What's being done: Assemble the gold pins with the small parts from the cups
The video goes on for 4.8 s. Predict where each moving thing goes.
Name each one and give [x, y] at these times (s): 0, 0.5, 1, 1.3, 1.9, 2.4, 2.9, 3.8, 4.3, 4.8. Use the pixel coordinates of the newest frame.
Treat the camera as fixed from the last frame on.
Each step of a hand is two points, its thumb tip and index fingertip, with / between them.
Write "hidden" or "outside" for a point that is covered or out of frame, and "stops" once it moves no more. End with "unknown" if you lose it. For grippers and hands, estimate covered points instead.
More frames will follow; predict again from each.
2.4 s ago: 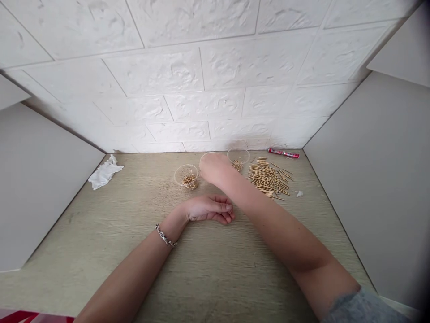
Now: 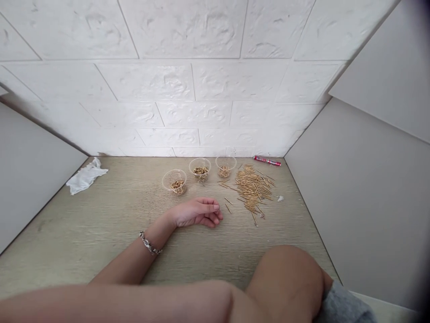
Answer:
left hand: [220, 209]/[218, 213] [220, 209]/[218, 213] [220, 208]/[219, 213] [219, 205]/[217, 212] [219, 205]/[217, 212] [219, 206]/[219, 212] [219, 205]/[217, 212] [220, 206]/[218, 214] [218, 207]/[218, 214] [217, 200]/[220, 212]

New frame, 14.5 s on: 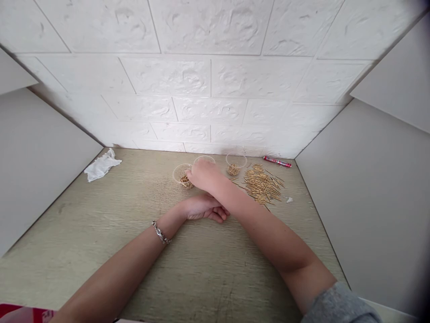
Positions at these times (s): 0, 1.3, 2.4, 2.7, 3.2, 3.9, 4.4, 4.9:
gold pin with small bead: hidden [235, 206] [216, 187] [219, 186] [220, 185] [225, 184] [222, 188] [222, 186]
left hand: [231, 202]/[232, 208] [227, 207]/[233, 207] [219, 183]/[217, 192] [220, 184]/[219, 190] [221, 185]/[219, 188] [221, 188]/[226, 185] [221, 187]/[222, 189] [220, 187]/[223, 186]
right hand: [188, 170]/[195, 174] [202, 161]/[198, 167] [222, 198]/[212, 192] [224, 196]/[213, 188] [226, 192]/[220, 185] [228, 186]/[225, 185] [224, 190]/[221, 189] [226, 189]/[222, 189]

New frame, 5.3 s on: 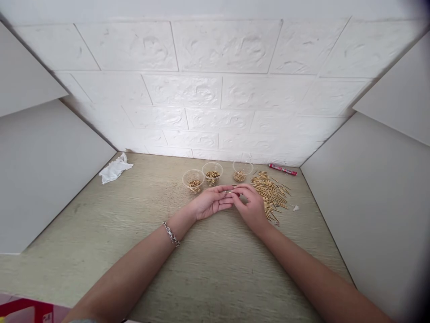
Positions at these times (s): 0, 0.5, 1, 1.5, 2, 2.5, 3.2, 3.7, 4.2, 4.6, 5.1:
gold pin with small bead: [230, 192] [228, 194] [231, 191] [235, 192] [234, 192] [237, 193] [246, 189] [264, 181] [267, 182] [250, 196] [240, 201]
left hand: [228, 194]/[232, 188] [223, 186]/[234, 191] [231, 194]/[235, 187] [235, 193]/[236, 188] [234, 193]/[238, 189] [225, 184]/[230, 191] [235, 204]/[236, 208] [243, 224]/[238, 225] [239, 217]/[237, 204] [238, 216]/[235, 200] [225, 202]/[221, 201]
right hand: [234, 194]/[230, 194] [234, 194]/[230, 194] [237, 194]/[233, 192] [236, 191]/[238, 194] [236, 191]/[237, 192] [242, 187]/[243, 188] [251, 182]/[250, 184] [272, 172]/[271, 174] [273, 173]/[274, 173] [257, 183]/[257, 184] [240, 189]/[243, 200]

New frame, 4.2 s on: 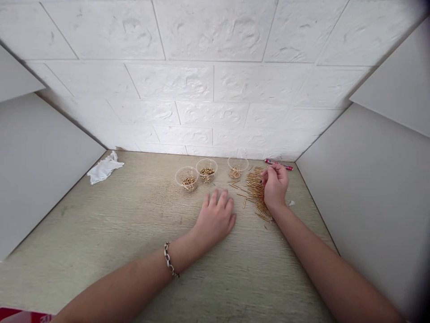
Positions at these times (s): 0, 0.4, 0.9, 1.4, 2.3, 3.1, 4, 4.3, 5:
gold pin with small bead: [263, 179] [245, 193] [235, 199] stops
left hand: [234, 215]/[232, 202] [234, 213]/[231, 197] [220, 200]/[216, 199] [231, 209]/[232, 204] [230, 207]/[223, 193] [228, 213]/[230, 211] [224, 207]/[225, 207] stops
right hand: [269, 169]/[270, 169] [252, 180]/[252, 181] [234, 186]/[238, 198] [233, 188]/[237, 199] [236, 184]/[237, 196] stops

